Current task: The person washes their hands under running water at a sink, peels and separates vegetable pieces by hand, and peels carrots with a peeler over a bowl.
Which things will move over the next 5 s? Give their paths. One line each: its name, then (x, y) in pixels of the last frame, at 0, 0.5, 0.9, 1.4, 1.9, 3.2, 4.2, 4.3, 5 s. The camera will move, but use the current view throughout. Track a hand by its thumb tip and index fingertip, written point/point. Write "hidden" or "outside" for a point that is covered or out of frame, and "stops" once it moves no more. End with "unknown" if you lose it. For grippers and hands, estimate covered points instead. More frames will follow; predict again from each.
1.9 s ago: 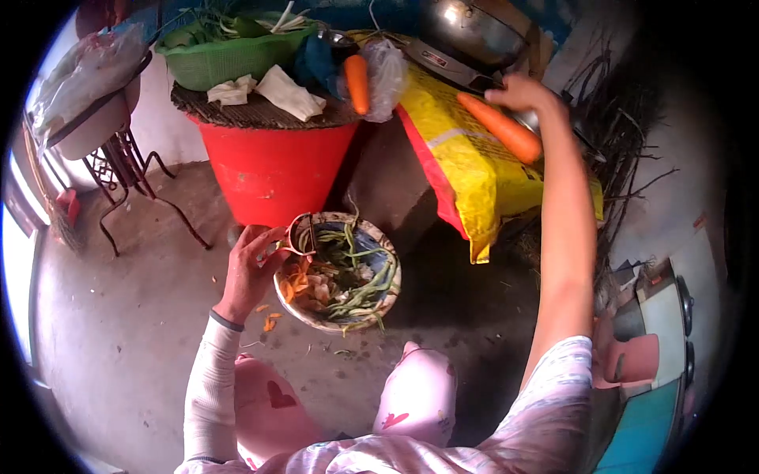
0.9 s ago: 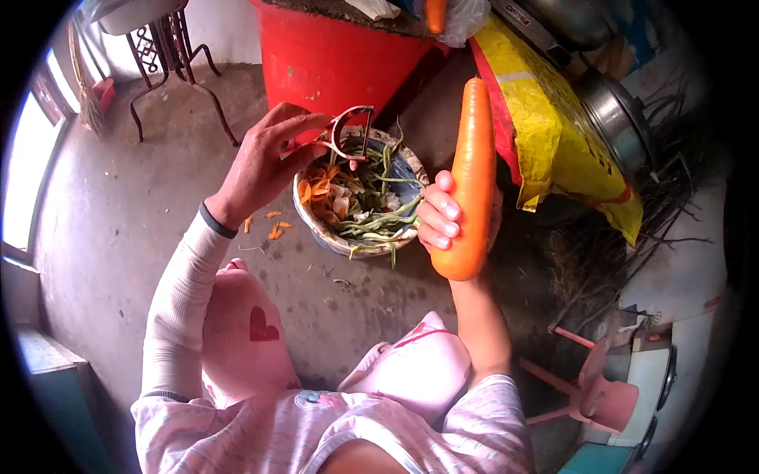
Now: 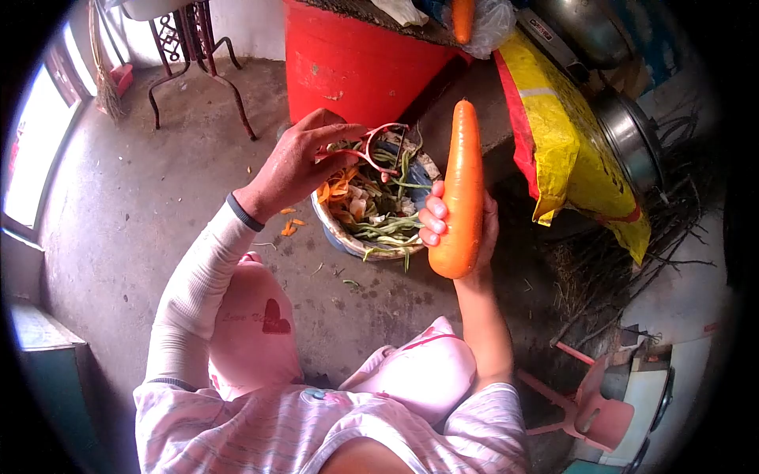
large carrot: (461, 193) (433, 194) (425, 231) (432, 234) (432, 235) (432, 239) (428, 247) stops
red Y-shaped peeler: (371, 148) (395, 181) (383, 153) (419, 239) (398, 162) (383, 139) (412, 217) (392, 165) (384, 156)
left hand: (351, 156)/(363, 132) (369, 177)/(396, 153) (363, 147)/(391, 134) (407, 226)/(429, 220) (389, 164)/(408, 150) (369, 137)/(383, 126) (402, 212)/(418, 202) (381, 161)/(398, 151) (375, 153)/(394, 146)
right hand: (485, 188)/(440, 188) (457, 185)/(420, 181) (451, 224)/(412, 226) (458, 232)/(424, 225) (456, 233)/(423, 225) (456, 236)/(423, 230) (450, 245)/(416, 240) (451, 247)/(415, 244) (454, 246)/(418, 237)

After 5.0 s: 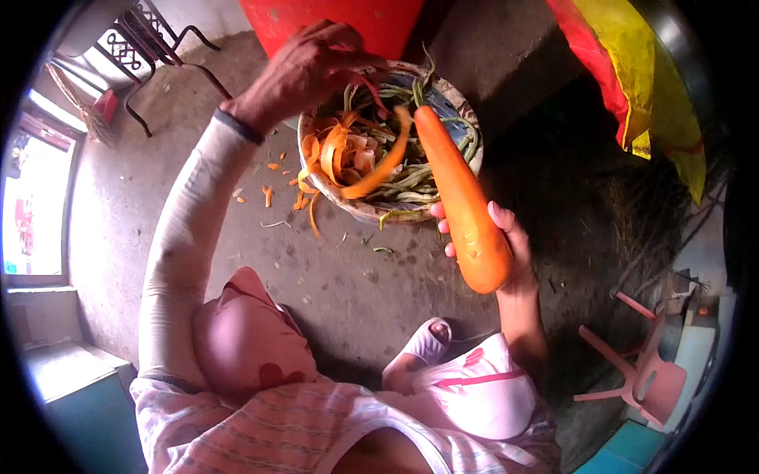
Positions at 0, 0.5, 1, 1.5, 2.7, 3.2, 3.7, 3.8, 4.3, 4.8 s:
red Y-shaped peeler: (371, 82) (438, 188) (422, 136) (376, 73) (371, 70) (371, 87) (428, 172) (399, 114) (428, 184) (412, 137)
left hand: (358, 82)/(382, 64) (420, 167)/(453, 162) (404, 137)/(441, 121) (360, 78)/(382, 54) (345, 70)/(366, 48) (356, 83)/(385, 66) (412, 160)/(449, 154) (383, 109)/(409, 92) (407, 166)/(433, 158) (393, 136)/(427, 114)

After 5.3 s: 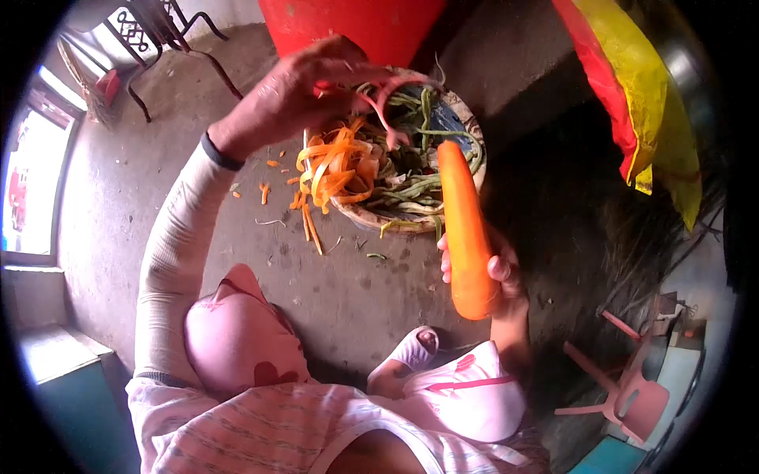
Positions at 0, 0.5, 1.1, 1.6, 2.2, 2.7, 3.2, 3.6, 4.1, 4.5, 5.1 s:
large carrot: (464, 231) (465, 242) (470, 244) (449, 244) (446, 244) (453, 248) (457, 246) (461, 250) (463, 244) (487, 251) (476, 263)
red Y-shaped peeler: (384, 101) (390, 124) (389, 131) (391, 157) (387, 172) (387, 178) (372, 137) (359, 142) (356, 128) (408, 132) (409, 134)
left hand: (362, 104)/(388, 78) (371, 129)/(403, 100) (370, 134)/(404, 109) (377, 159)/(408, 139) (366, 162)/(409, 146) (368, 168)/(416, 155) (355, 134)/(392, 119) (351, 141)/(384, 130) (352, 124)/(386, 116) (384, 143)/(417, 110) (392, 128)/(426, 110)
right hand: (500, 264)/(450, 223) (479, 292)/(457, 229) (472, 292)/(463, 229) (455, 287)/(446, 229) (448, 281)/(448, 227) (459, 285)/(464, 228) (464, 282)/(471, 227) (471, 278)/(477, 229) (475, 276)/(478, 225) (518, 268)/(465, 228) (507, 265)/(437, 255)

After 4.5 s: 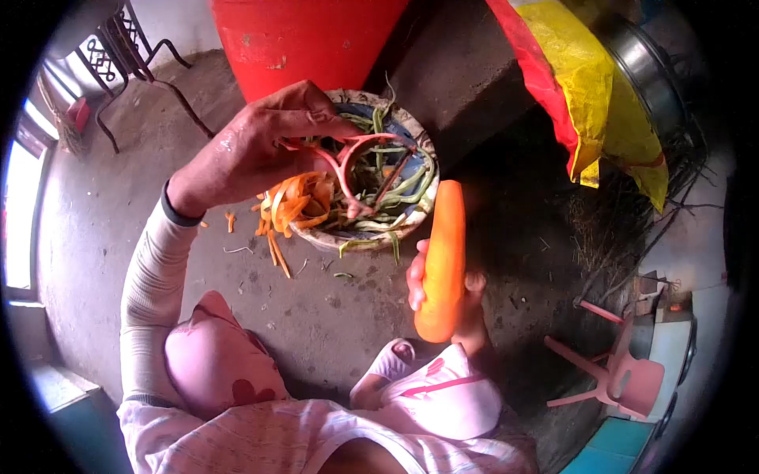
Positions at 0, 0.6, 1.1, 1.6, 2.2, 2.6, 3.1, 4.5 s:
large carrot: (444, 263) (435, 276) (467, 202) (443, 176) (75, 130) (58, 202) (63, 206) (78, 196)
red Y-shaped peeler: (351, 158) (356, 158) (375, 177) (347, 164) (56, 204) (48, 262) (53, 262) (62, 259)
left hand: (329, 171)/(358, 135) (339, 154)/(370, 133) (392, 218)/(384, 178) (362, 219)/(377, 187) (69, 225)/(92, 187) (57, 285)/(77, 242) (61, 277)/(79, 244) (76, 272)/(85, 240)
right hand: (476, 276)/(420, 242) (467, 274)/(396, 271) (503, 203)/(482, 163) (485, 200)/(466, 162) outside outside outside unknown

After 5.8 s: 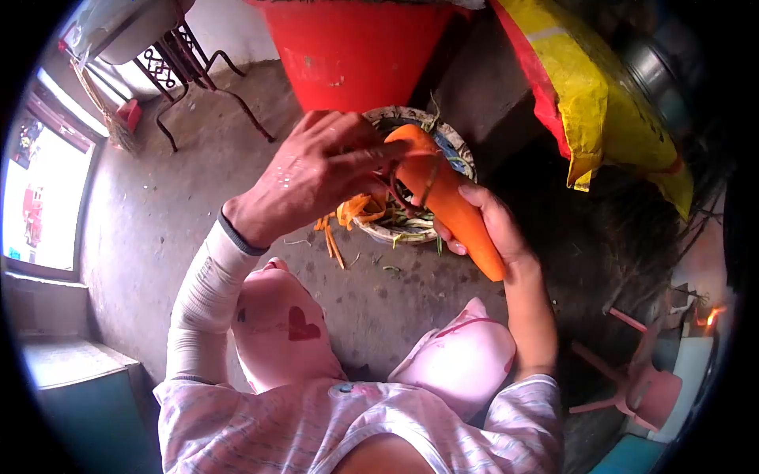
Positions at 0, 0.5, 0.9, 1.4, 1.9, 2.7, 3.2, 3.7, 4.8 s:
large carrot: (446, 199) (474, 216) (466, 219) (458, 228) (468, 222) (456, 227) (472, 222) (449, 228) (458, 228)
red Y-shaped peeler: (394, 178) (386, 129) (376, 139) (397, 156) (412, 168) (394, 166) (400, 136) (386, 163) (400, 164)
left hand: (377, 190)/(408, 152) (377, 140)/(394, 112) (369, 142)/(391, 115) (387, 164)/(415, 137) (401, 174)/(436, 142) (383, 171)/(410, 145) (396, 148)/(413, 120) (372, 166)/(406, 148) (389, 166)/(419, 141)
right hand: (464, 183)/(429, 188) (503, 202)/(455, 213) (493, 207)/(452, 216) (478, 219)/(446, 219) (497, 218)/(455, 211) (481, 232)/(444, 222) (489, 219)/(457, 212) (460, 213)/(431, 224) (483, 216)/(449, 217)

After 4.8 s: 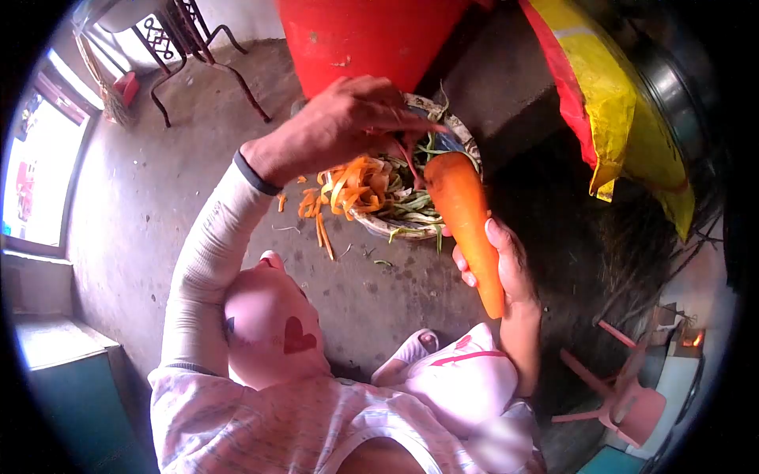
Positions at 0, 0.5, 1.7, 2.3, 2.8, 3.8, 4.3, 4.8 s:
red Y-shaped peeler: (410, 149) (423, 166) (415, 156) (389, 121) (371, 105) (390, 128) (378, 128) (398, 170)
left hand: (398, 151)/(435, 126) (409, 167)/(451, 143) (404, 159)/(443, 130) (378, 128)/(406, 97) (359, 110)/(388, 82) (378, 128)/(406, 109) (370, 138)/(400, 111) (384, 179)/(424, 149)
right hand: (497, 217)/(458, 215) (503, 207)/(456, 217) (509, 202)/(456, 204) (510, 204)/(460, 210) (512, 210)/(463, 210) (508, 209)/(456, 214) (514, 242)/(453, 242) (487, 251)/(454, 225)

